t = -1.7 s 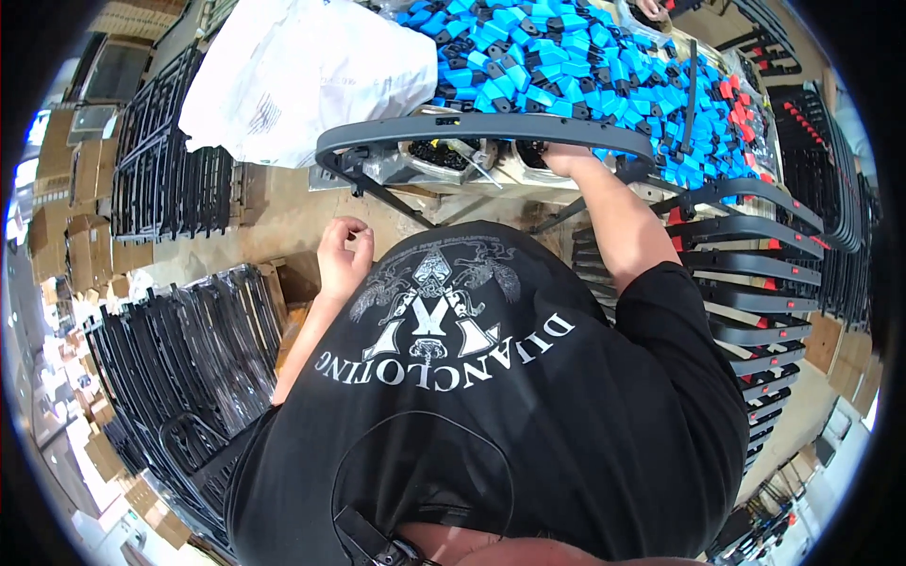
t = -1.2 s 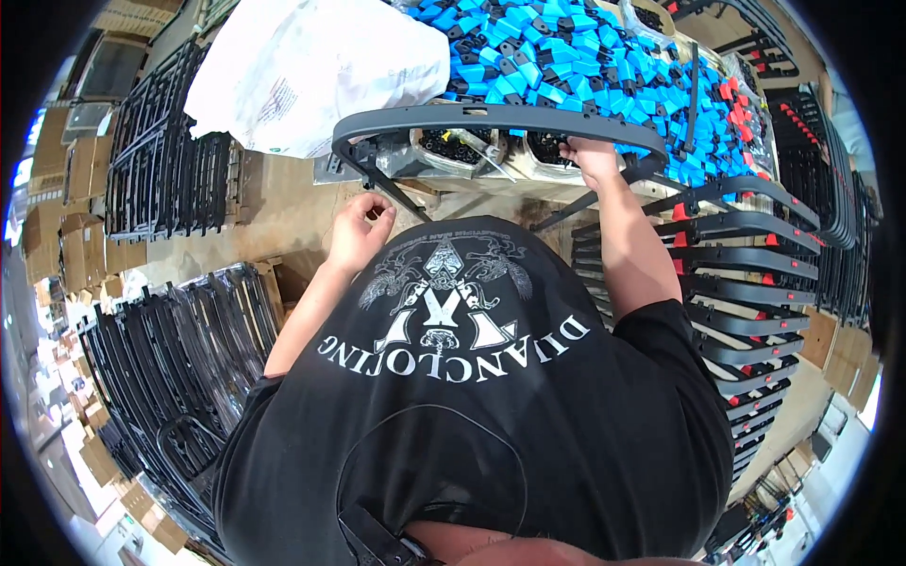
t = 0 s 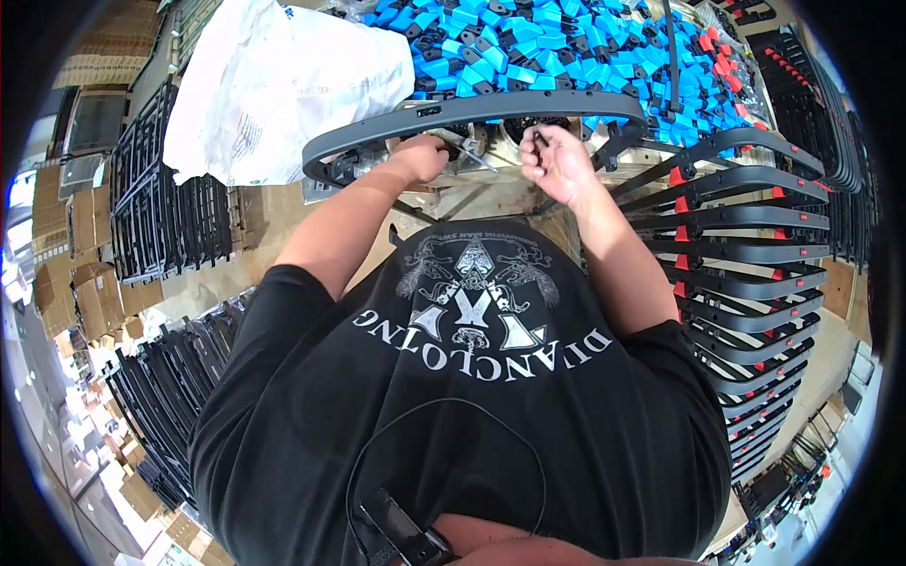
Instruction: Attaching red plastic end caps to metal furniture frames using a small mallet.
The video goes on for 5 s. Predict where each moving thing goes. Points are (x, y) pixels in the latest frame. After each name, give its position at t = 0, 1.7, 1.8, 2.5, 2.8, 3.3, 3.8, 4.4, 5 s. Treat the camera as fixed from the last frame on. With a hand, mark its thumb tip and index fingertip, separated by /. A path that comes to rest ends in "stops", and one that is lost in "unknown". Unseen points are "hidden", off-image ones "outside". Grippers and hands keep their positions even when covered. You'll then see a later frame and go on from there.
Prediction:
white woven plastic sack: (283, 92) (283, 92) (283, 92) (283, 92) (283, 92) (283, 92) (283, 92) (285, 91) (298, 76)
handful of black bolts: (539, 141) (543, 223) (543, 223) (541, 221) (537, 225) (548, 231) (514, 195) (528, 216) (554, 248)
left hand: (445, 155)/(443, 152) (448, 156)/(435, 149) (447, 156)/(436, 149) (429, 148)/(426, 141) (439, 151)/(427, 143) (429, 155)/(426, 151) (504, 177)/(499, 166) (220, 71)/(224, 60) (300, 104)/(292, 101)
right hand: (542, 127)/(533, 137) (539, 207)/(541, 216) (538, 207)/(540, 216) (536, 199)/(536, 204) (533, 208)/(534, 213) (548, 214)/(543, 218) (526, 173)/(507, 178) (523, 197)/(512, 200) (554, 238)/(544, 236)

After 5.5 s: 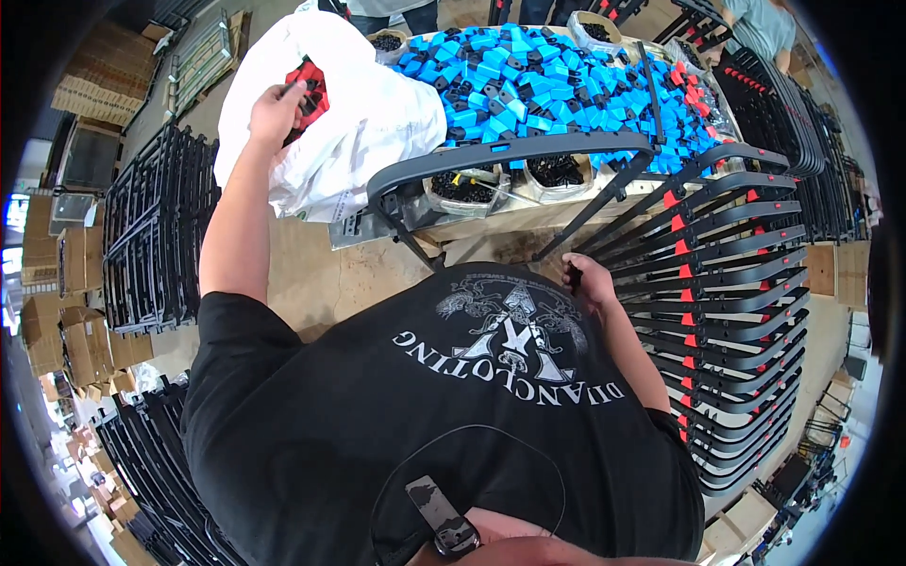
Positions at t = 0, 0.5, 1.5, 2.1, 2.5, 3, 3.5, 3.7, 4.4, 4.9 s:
red and black plastic end cap: hidden (478, 198) (599, 226) (598, 235) (606, 227) (607, 217) stops
red and black plastic end cap: hidden (427, 175) (586, 252) (582, 254) (591, 245) (596, 235) stops
handful of black bolts: (573, 276) (592, 264) (633, 238) (634, 237) (631, 223) (631, 212) (627, 208) hidden hidden hidden
left hand: (303, 87)/(301, 98) (407, 129)/(437, 134) (609, 220)/(599, 224) (612, 233)/(600, 233) (617, 231)/(610, 222) (617, 218)/(602, 206) (618, 216)/(608, 213) stops
right hand: (571, 259)/(565, 259) (538, 215)/(532, 246) (629, 221)/(618, 222) (633, 215)/(624, 211) (631, 207)/(622, 202) (628, 195)/(619, 194) stops

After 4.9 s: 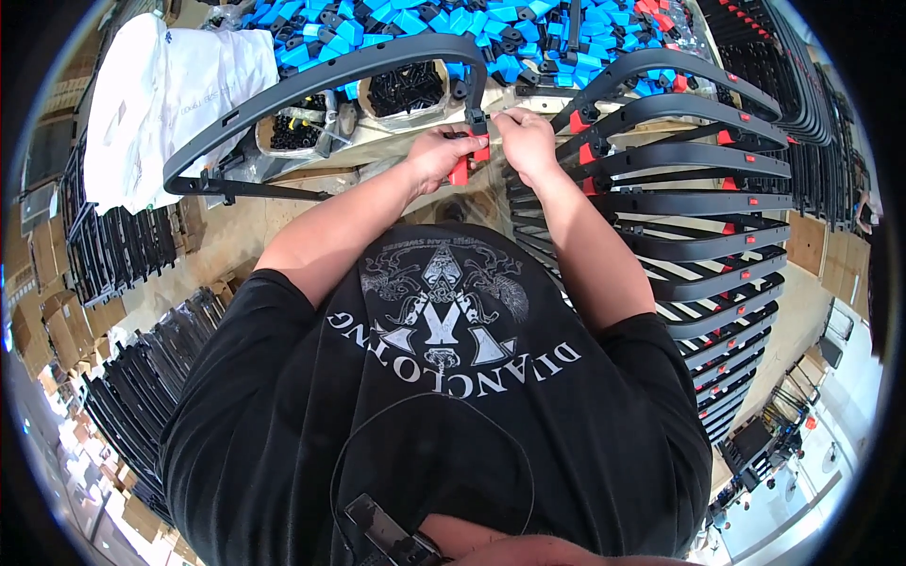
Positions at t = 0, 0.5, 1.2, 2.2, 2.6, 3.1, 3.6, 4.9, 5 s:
red and black plastic end cap: (459, 168) (459, 170) (460, 171) (459, 171) (460, 171) (460, 172) (457, 172) (433, 189) hidden
left hand: (486, 141)/(481, 140) (488, 140)/(482, 142) (490, 140)/(481, 142) (490, 139)/(483, 143) (492, 140)/(483, 143) (490, 141)/(482, 143) (488, 145)/(480, 144) (459, 142)/(454, 153) (460, 145)/(452, 156)
right hand: (495, 115)/(494, 122) (487, 107)/(484, 123) (488, 110)/(484, 128) (491, 107)/(481, 126) (490, 105)/(484, 122) (490, 109)/(489, 126) (489, 109)/(487, 127) (520, 107)/(495, 134) (523, 114)/(481, 138)

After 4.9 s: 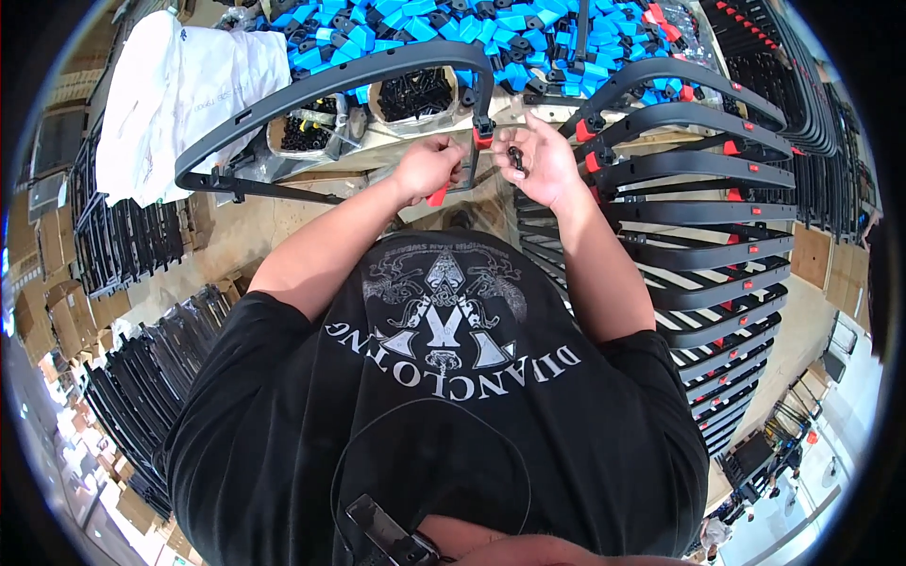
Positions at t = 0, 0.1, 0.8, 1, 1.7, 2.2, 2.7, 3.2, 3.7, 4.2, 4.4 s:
red and black plastic end cap: (439, 194) hidden hidden hidden (451, 170) (449, 171) (441, 170) (451, 173) (446, 172) (449, 174) hidden
handful of black bolts: (515, 158) (509, 170) (480, 180) (480, 179) hidden hidden hidden hidden hidden hidden hidden
left hand: (466, 148)/(461, 160) (467, 151)/(459, 162) (454, 171)/(459, 153) (457, 168)/(460, 151) (465, 118)/(471, 137) (470, 124)/(471, 139) (463, 124)/(463, 131) (470, 118)/(470, 135) (468, 118)/(469, 134) (466, 122)/(470, 141) (469, 129)/(467, 132)
right hand: (526, 115)/(501, 141) (529, 122)/(488, 144) (477, 148)/(457, 159) (468, 155)/(460, 163) (488, 131)/(494, 128) stops

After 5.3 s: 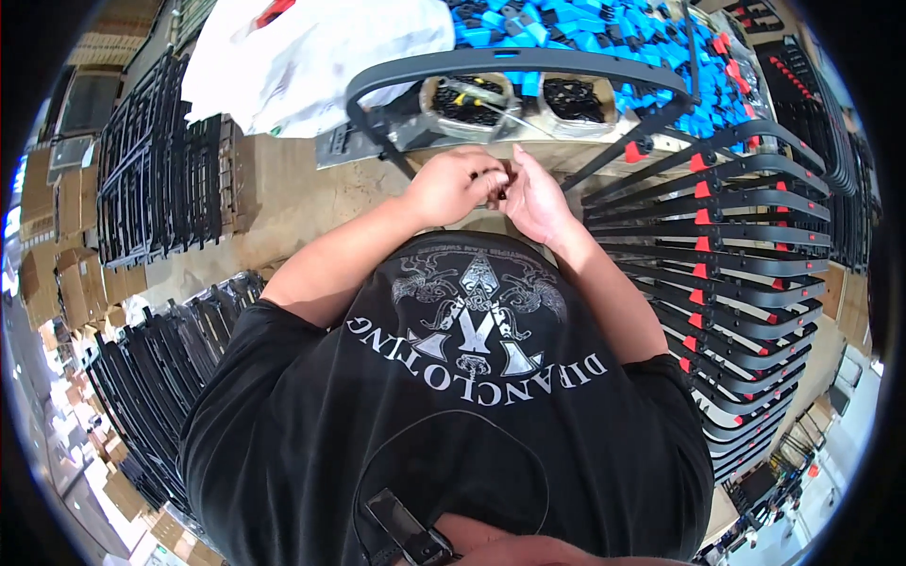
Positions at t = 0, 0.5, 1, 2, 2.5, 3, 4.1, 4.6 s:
red and black plastic end cap: hidden (401, 200) (389, 177) (391, 173) (388, 177) (387, 168) stops
left hand: (500, 179)/(501, 173) (366, 155)/(380, 156) (361, 158)/(367, 158) (377, 165)/(378, 160) (380, 170)/(376, 154) (384, 183)/(375, 159) (379, 159)/(373, 164) (380, 160)/(375, 167)
right hand: (517, 153)/(485, 164) (395, 213)/(400, 204) (384, 194)/(391, 182) (389, 181)/(391, 173) (390, 181)/(389, 176) (414, 157)/(410, 163) (400, 156)/(399, 152) (397, 149)/(401, 167)

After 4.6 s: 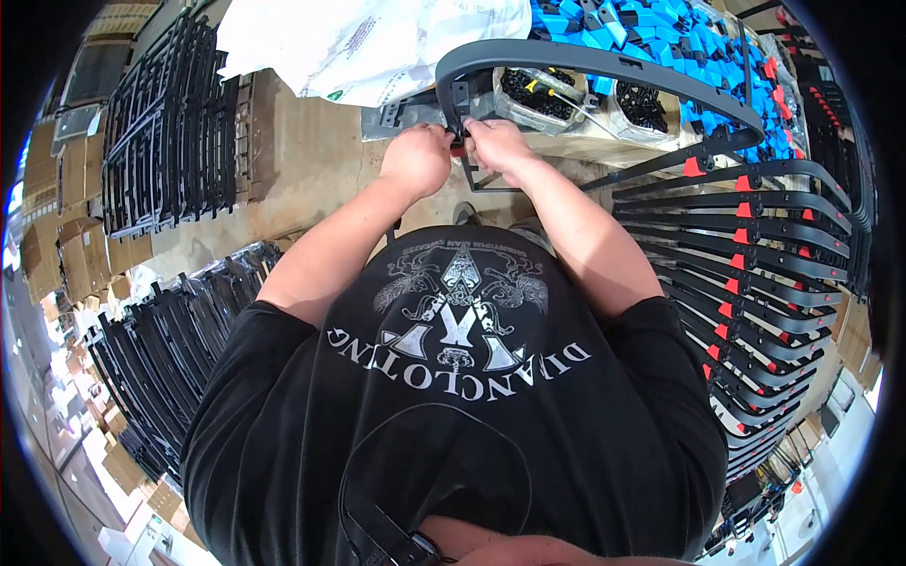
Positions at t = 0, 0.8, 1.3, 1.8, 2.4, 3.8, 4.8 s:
yellow and black T-handle hex key: (544, 88) (544, 88) (544, 88) (541, 86) (486, 149) (421, 147) (415, 150)
ratchet wrench with wrapped handle: (559, 86) (559, 86) (559, 86) (542, 109) (514, 144) (508, 183) (471, 184)
left hand: (449, 139)/(440, 145) (449, 142)/(442, 145) (449, 141)/(442, 147) (449, 142)/(442, 147) (487, 158)/(495, 133) (433, 123)/(431, 121) (440, 128)/(430, 133)
right hand: (466, 128)/(468, 148) (469, 123)/(466, 142) (468, 124)/(459, 145) (564, 88)/(559, 69) (509, 176)/(520, 161) (492, 178)/(496, 184) (463, 160)/(462, 165)

